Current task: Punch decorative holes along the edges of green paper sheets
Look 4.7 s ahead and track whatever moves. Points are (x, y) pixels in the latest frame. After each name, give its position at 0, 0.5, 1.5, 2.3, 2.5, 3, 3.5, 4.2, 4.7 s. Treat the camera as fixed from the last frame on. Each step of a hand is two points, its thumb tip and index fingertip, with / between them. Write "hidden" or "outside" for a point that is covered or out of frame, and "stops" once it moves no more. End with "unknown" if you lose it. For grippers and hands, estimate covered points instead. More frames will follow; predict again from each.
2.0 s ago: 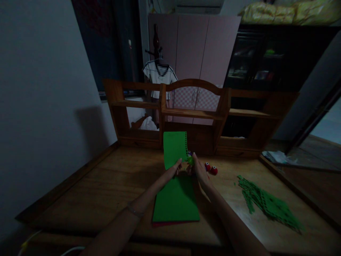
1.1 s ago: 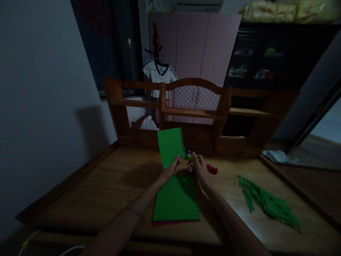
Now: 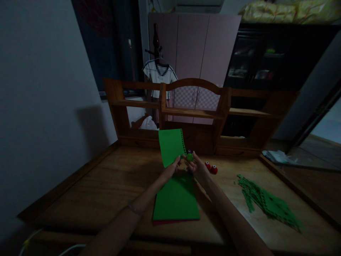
green paper sheet with perforated edge: (172, 146) (171, 147) (170, 147) (171, 147) (168, 145) (164, 145) (166, 146) (172, 148) hidden
green craft punch: (190, 156) (191, 157) (190, 157) (190, 157) (192, 156) (200, 154) (195, 154) (190, 153) (192, 163)
right hand: (195, 154)/(191, 153) (196, 154)/(191, 153) (195, 155)/(190, 154) (195, 155)/(191, 154) (197, 154)/(192, 153) (205, 153)/(200, 155) (194, 156)/(196, 153) (192, 157)/(195, 149) (188, 163)/(186, 156)

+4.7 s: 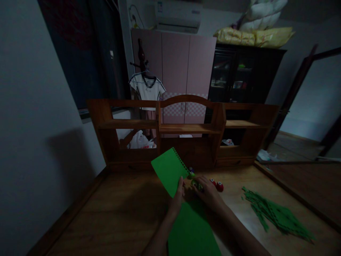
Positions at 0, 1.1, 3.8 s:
green paper sheet with perforated edge: hidden (166, 168) (175, 170)
green craft punch: (200, 187) (193, 196) (193, 196)
right hand: (195, 187)/(192, 179) (201, 198)/(201, 193) (197, 190)/(194, 181)

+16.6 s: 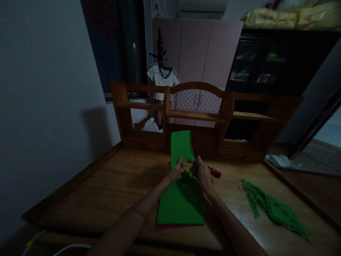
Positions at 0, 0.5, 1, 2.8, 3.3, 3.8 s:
right hand: (200, 161)/(194, 166) (200, 157)/(192, 159) (206, 155)/(201, 158) (203, 156)/(197, 159) stops

